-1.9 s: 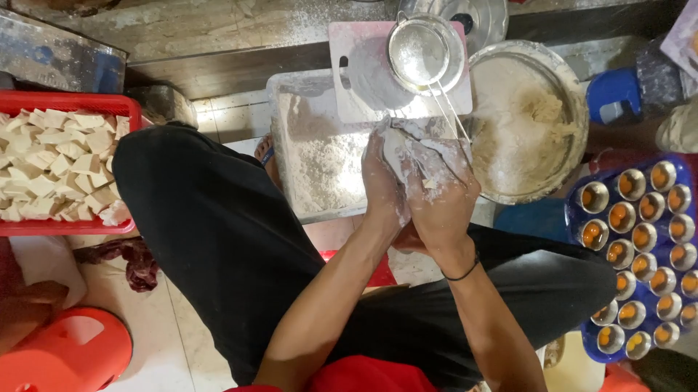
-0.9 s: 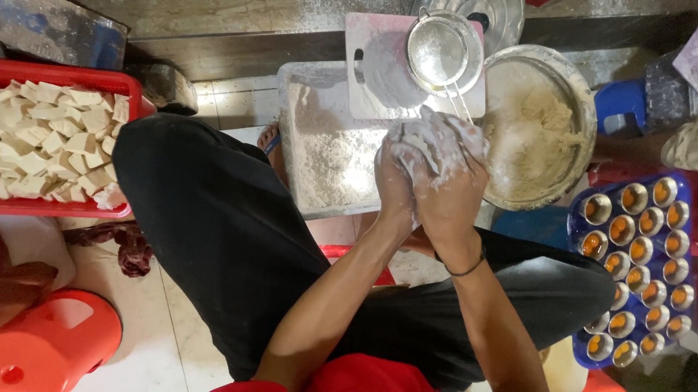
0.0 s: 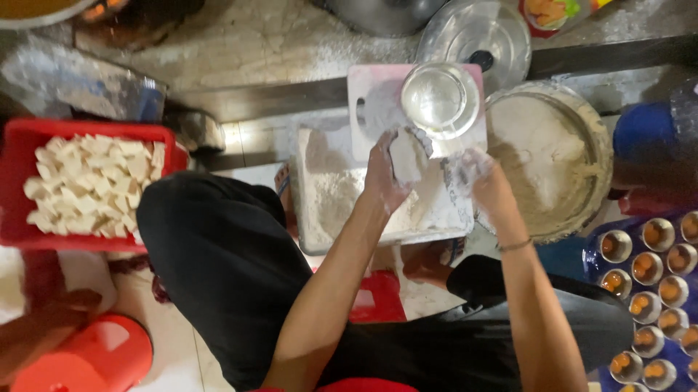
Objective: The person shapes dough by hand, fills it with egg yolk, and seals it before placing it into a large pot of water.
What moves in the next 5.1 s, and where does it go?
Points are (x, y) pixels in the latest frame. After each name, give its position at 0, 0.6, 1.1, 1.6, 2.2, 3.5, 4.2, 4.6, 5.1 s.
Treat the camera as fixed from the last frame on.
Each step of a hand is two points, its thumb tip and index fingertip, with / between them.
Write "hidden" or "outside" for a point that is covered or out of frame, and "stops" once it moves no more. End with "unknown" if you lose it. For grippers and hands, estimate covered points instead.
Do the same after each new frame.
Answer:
metal mesh strainer with wire handle: (434, 103) (436, 91) outside outside outside (449, 114) stops
white dough dumpling: (406, 157) (426, 86) outside outside outside hidden hidden hidden hidden
white dough dumpling: hidden hidden hidden hidden hidden hidden hidden (527, 159) (458, 176)
dough-covered metal spoon: hidden hidden hidden hidden hidden (474, 172) (477, 189) (555, 189) (476, 191)
left hand: (396, 130)/(411, 130) (423, 67)/(412, 63) (362, 50)/(343, 41) (389, 48)/(365, 28) (365, 52)/outside (352, 207)/(338, 180) (372, 218)/(363, 211) (409, 199)/(393, 186) (381, 217)/(370, 203)
right hand: (459, 171)/(462, 149) (458, 164)/(456, 151) outside outside outside (463, 195)/(472, 192) (481, 199)/(493, 192) (544, 216)/(550, 206) (479, 200)/(488, 195)

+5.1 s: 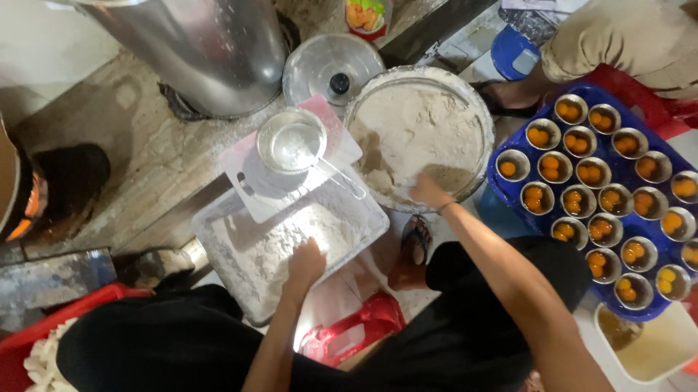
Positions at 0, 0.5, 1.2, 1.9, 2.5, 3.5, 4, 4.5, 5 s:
white dough dumpling: (378, 180) (382, 165) (355, 151) (261, 245) (294, 243) (272, 237) (280, 240) (282, 236) (252, 241)
dough-covered metal spoon: (397, 184) (412, 168) (415, 165) (395, 202) stops
left hand: (326, 254)/(313, 246) (370, 159)/(363, 157) (320, 138)/(343, 135) (240, 237)/(252, 223) (272, 220)/(284, 215) (246, 228)/(267, 221) (260, 227)/(274, 224) (252, 227)/(272, 221) (231, 223)/(244, 219)
right hand: (407, 189)/(415, 180) (430, 175)/(448, 170) (450, 170)/(451, 168) (326, 236)/(326, 235) (277, 233)/(266, 221) (267, 235)/(255, 217) (282, 220)/(269, 210) (255, 227)/(260, 220) (319, 252)/(321, 241)

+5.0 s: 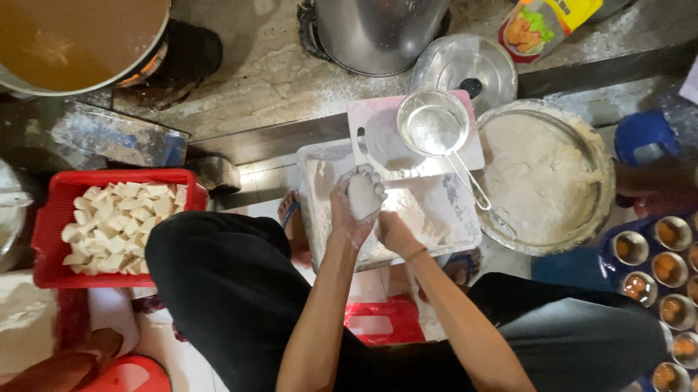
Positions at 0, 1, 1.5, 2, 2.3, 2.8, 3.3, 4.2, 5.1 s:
white dough dumpling: (363, 195) (408, 201) (406, 201) (401, 199) (396, 195) (416, 177) (425, 170) (467, 185) (464, 193)
left hand: (352, 169)/(366, 172) (391, 167)/(407, 165) (390, 162)/(416, 157) (384, 168)/(407, 162) (379, 171)/(402, 164) (398, 132)/(409, 115) (384, 133)/(424, 132) (428, 152)/(431, 141) (452, 172)/(461, 175)
right hand: (375, 231)/(381, 222) (409, 215)/(412, 182) (411, 214)/(411, 181) (405, 214)/(404, 175) (410, 214)/(401, 187) (418, 211)/(422, 218) (427, 211)/(431, 212) (446, 201)/(472, 204) (567, 244)/(581, 237)

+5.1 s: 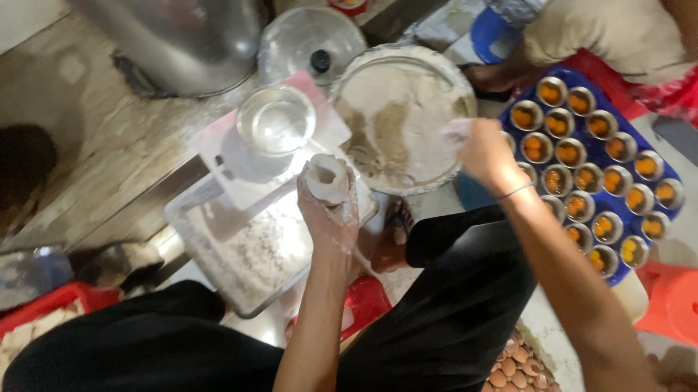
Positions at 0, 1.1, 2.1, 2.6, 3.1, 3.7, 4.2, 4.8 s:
white dough dumpling: (327, 180) (363, 199) (383, 191) (395, 178) (310, 211) (262, 227) (251, 232) (264, 233)
small metal egg cup: (505, 144) (384, 175) (399, 159) (433, 124) (506, 141) stops
left hand: (304, 167)/(317, 164) (342, 177)/(356, 174) (356, 171)/(368, 168) (369, 160)/(380, 155) (289, 196)/(302, 189) (242, 213)/(263, 207) (235, 211)/(259, 200) (246, 212)/(263, 192)
right hand: (460, 168)/(468, 156) (414, 199)/(379, 149) (415, 182)/(400, 134) (440, 148)/(442, 90) (483, 151)/(525, 152) (264, 247)/(262, 238) (224, 258)/(222, 242) (243, 255)/(231, 227)

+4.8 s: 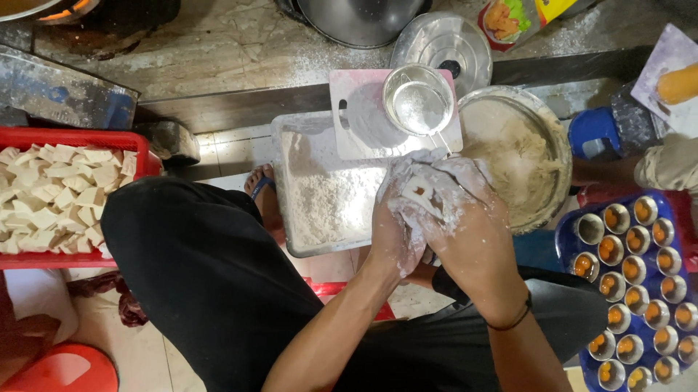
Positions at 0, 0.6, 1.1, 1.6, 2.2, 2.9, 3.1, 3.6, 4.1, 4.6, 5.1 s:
metal mesh strainer with wire handle: (420, 107) (420, 107) (420, 107) (420, 107) (420, 107) (420, 107) (420, 107) (430, 112) (396, 67) outside outside
white dough dumpling: (421, 194) (385, 187) (356, 179) (384, 188) (397, 193) (369, 183) (375, 187) (421, 112) (388, 67) outside outside
left hand: (402, 166)/(425, 157) (360, 160)/(375, 158) (334, 164)/(349, 158) (359, 166)/(377, 164) (376, 175)/(388, 171) (347, 164)/(363, 163) (360, 162)/(376, 161) (396, 82)/(412, 90) (365, 6)/(353, 9) (351, 32)/outside (359, 37)/outside
right hand: (408, 203)/(409, 173) (382, 186)/(390, 164) (373, 206)/(376, 198) (396, 197)/(398, 194) (390, 186)/(397, 183) (352, 170)/(365, 152) (468, 146)/(475, 150) (440, 196)/(448, 186) (432, 136)/(419, 127) outside outside

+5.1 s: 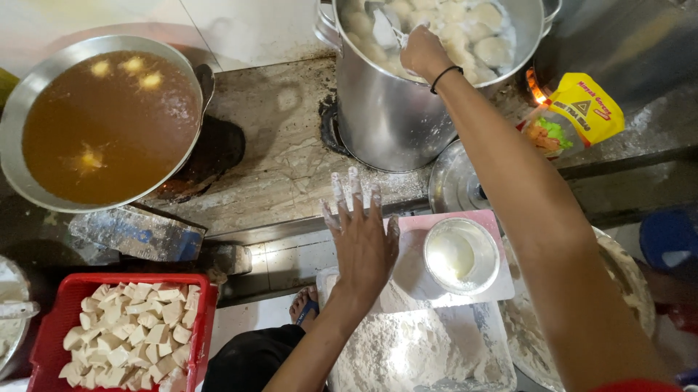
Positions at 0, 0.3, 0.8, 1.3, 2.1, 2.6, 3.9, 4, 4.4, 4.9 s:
metal mesh strainer with wire handle: (385, 26) (393, 22) (506, 52) (455, 252) stops
lump of white dough: hidden hidden hidden hidden hidden hidden (568, 334) (573, 335) (502, 332) (432, 314)
dough-covered metal spoon: hidden hidden hidden hidden (510, 315) (504, 283) (613, 359) (619, 363) (542, 334) outside
left hand: (395, 223)/(376, 188) (395, 228)/(377, 191) (386, 229)/(365, 203) (440, 321)/(428, 315) (394, 339)/(384, 330) (403, 348)/(391, 337) (549, 303)/(560, 307) (547, 304)/(562, 307) (486, 306)/(516, 307) (411, 301)/(433, 290)
right hand: (406, 50)/(429, 20) (420, 54)/(424, 45) (509, 137)/(529, 111) (508, 308)/(519, 286) (513, 321)/(516, 332) (499, 296)/(502, 303) (633, 371)/(635, 377) (632, 376)/(630, 378) (556, 354)/(560, 348) (500, 377)/(478, 351)

